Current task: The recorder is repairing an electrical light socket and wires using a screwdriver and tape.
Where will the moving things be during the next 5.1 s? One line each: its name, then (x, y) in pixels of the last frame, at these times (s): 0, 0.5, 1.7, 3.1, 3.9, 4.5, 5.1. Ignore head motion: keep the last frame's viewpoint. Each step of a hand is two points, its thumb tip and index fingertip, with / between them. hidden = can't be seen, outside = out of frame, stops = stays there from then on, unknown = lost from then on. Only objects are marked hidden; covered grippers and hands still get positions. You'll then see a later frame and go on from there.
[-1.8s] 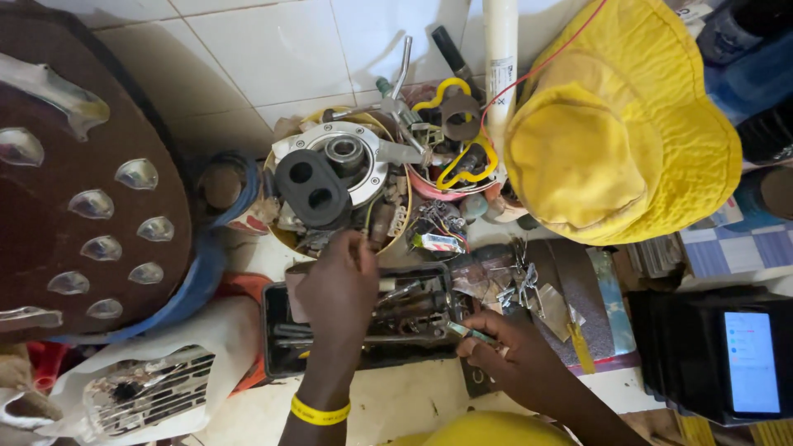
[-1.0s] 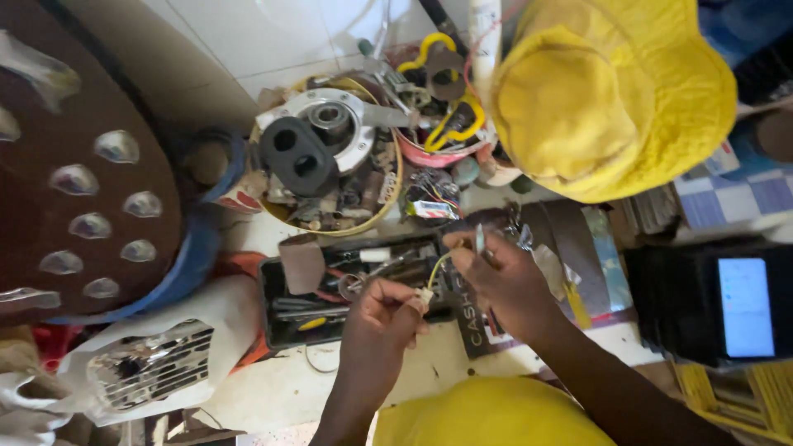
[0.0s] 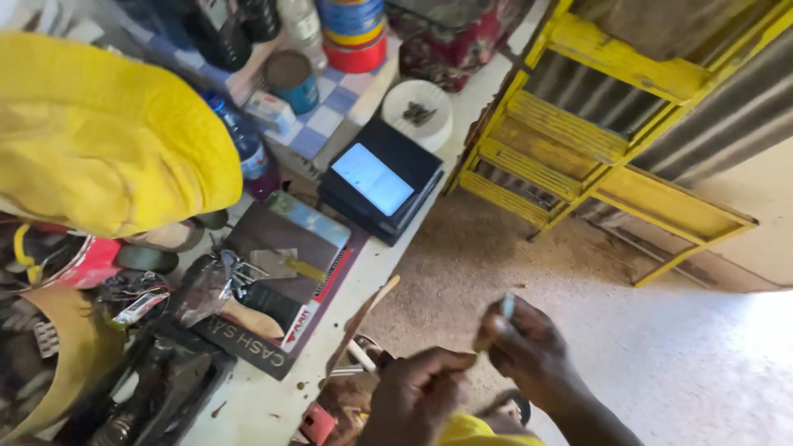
short yellow-green wire: (477, 358) hidden outside outside outside outside outside
small green utility knife: (508, 307) outside outside outside outside outside outside
left hand: (460, 383)/(471, 367) outside outside outside outside outside outside
right hand: (499, 322)/(494, 329) outside outside outside outside outside outside

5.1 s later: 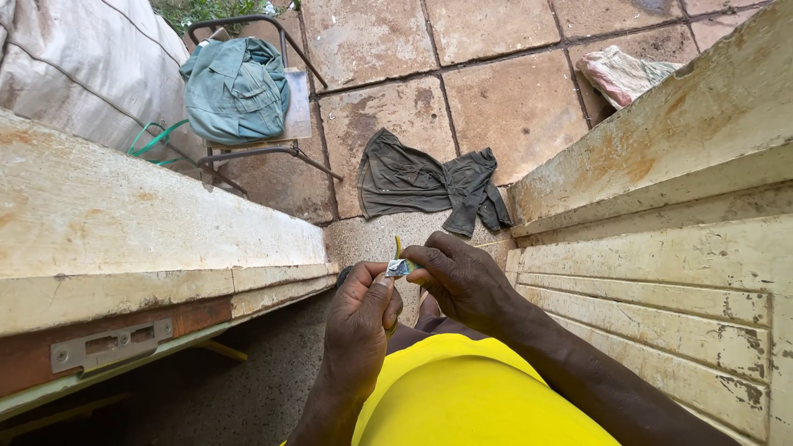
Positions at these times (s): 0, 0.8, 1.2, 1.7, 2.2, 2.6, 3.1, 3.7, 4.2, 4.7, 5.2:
short yellow-green wire: (398, 254) (391, 263) (397, 256) (392, 253) (397, 245) (392, 262) (392, 266) (398, 257) (397, 263) (402, 273) (401, 262)
small green utility knife: (404, 268) (447, 217) (409, 268) (396, 265) (401, 257) (405, 246) (457, 195) (411, 273) (400, 280) (418, 248) (410, 277)
right hand: (410, 283)/(402, 254) (462, 222)/(455, 208) (418, 284)/(409, 258) (406, 281)/(397, 257) (409, 271)/(403, 242) (411, 261)/(406, 229) (473, 206)/(462, 191) (419, 285)/(407, 259) (408, 295)/(397, 265) (433, 259)/(418, 239) (420, 293)/(409, 259)

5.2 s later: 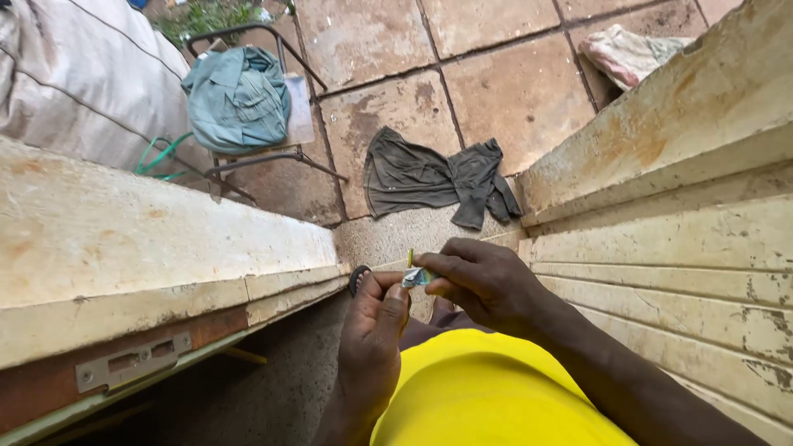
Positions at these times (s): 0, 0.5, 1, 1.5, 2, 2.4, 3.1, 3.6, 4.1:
small green utility knife: (420, 278) (416, 277) (418, 265) (423, 277) (422, 270) (419, 261) (427, 269) (422, 270) (493, 175)
left hand: (401, 289)/(415, 286) (405, 290)/(415, 284) (401, 286)/(412, 282) (403, 286)/(411, 275) (412, 282)/(412, 271) (409, 277)/(407, 264) (406, 275)/(417, 278) (407, 280)/(425, 281) (407, 289)/(417, 283)
right hand: (431, 293)/(417, 259) (426, 295)/(412, 259) (429, 271)/(414, 248) (436, 282)/(422, 256) (432, 288)/(420, 253) (432, 272)/(414, 243) (439, 277)/(421, 250) (434, 286)/(418, 252) (506, 191)/(494, 179)

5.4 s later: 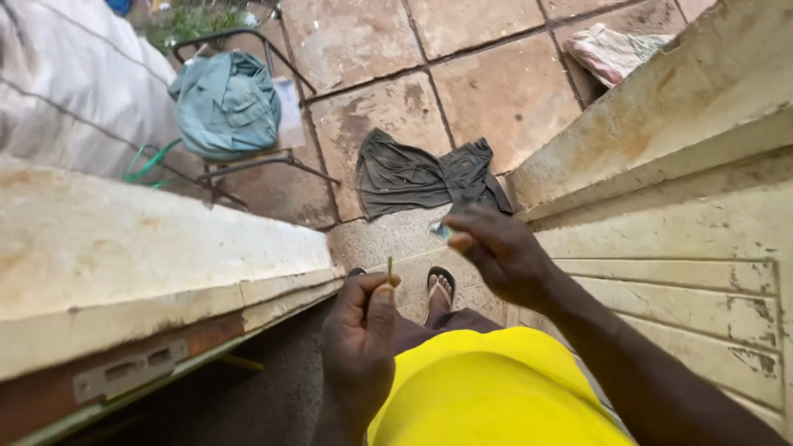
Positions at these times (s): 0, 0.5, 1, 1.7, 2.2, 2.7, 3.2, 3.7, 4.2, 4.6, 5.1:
short yellow-green wire: (389, 273) (411, 270) (410, 268) (396, 289) (408, 277) (407, 290) (412, 277) (427, 272) (416, 253) (420, 252) (418, 264)
small green utility knife: (444, 230) (419, 284) (420, 286) (441, 245) (416, 291) (463, 188) (430, 260) (449, 251) (435, 265) (427, 268) (431, 247)
left hand: (387, 290)/(396, 288) (410, 296)/(414, 287) (411, 304)/(418, 288) (393, 304)/(394, 306) (404, 301)/(402, 293) (404, 306)/(405, 304) (407, 292)/(408, 278) (422, 288)/(444, 292) (409, 277)/(433, 278) (418, 282)/(435, 277) (414, 284)/(426, 274)
right hand: (463, 246)/(455, 226) (429, 304)/(417, 271) (427, 303)/(414, 266) (459, 254)/(448, 231) (427, 308)/(416, 272) (471, 202)/(461, 195) (427, 276)/(418, 266) (437, 264)/(434, 258) (446, 278)/(436, 253) (435, 279)/(427, 257) (437, 258)/(431, 239)

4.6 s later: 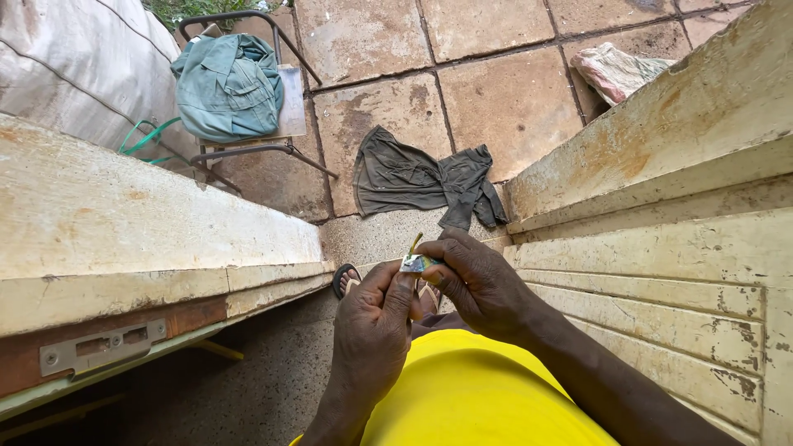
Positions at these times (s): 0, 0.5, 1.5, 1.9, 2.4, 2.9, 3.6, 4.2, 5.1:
short yellow-green wire: (413, 248) (410, 260) (407, 262) (411, 254) (411, 273) (412, 268) (410, 270) (408, 289) (403, 265)
small green utility knife: (419, 264) (424, 244) (434, 265) (417, 272) (422, 259) (487, 213) (418, 289) (488, 191) (411, 281)
left hand: (408, 277)/(425, 274) (404, 279)/(417, 271) (402, 283)/(421, 277) (413, 285)/(423, 275) (407, 287)/(416, 268) (414, 289)/(421, 289) (411, 302)/(424, 297) (408, 312)/(424, 307) (398, 299)/(421, 291)
right hand: (426, 275)/(420, 254) (429, 255)/(425, 235) (445, 276)/(435, 257) (430, 286)/(417, 259) (431, 272)/(424, 244) (494, 226)/(488, 208) (427, 304)/(415, 269) (490, 212)/(483, 200) (424, 296)/(408, 265)

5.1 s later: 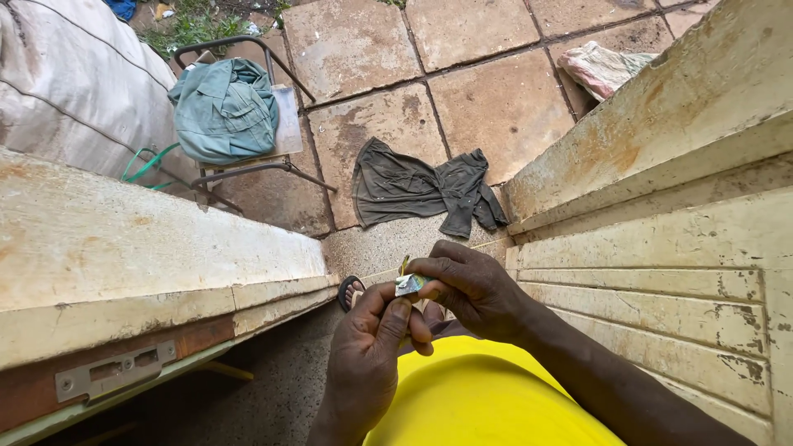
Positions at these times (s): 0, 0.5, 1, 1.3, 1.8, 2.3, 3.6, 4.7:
short yellow-green wire: (404, 269) (400, 276) (410, 266) (418, 264) (399, 132) (384, 28) (381, 18) outside
small green utility knife: (413, 284) (448, 251) (447, 242) (454, 234) (437, 208) (424, 9) (400, 32) outside
left hand: (401, 303)/(423, 293) (402, 295)/(423, 293) (405, 282)/(431, 283) (424, 278)/(433, 260) (421, 238)/(438, 243) (368, 31)/(377, 37) (375, 19)/(382, 24) outside
right hand: (426, 297)/(409, 269) (464, 250)/(427, 263) (433, 247)/(412, 242) (434, 250)/(428, 254) (421, 221)/(422, 220) (403, 10)/(409, 27) (395, 27)/(401, 31) outside

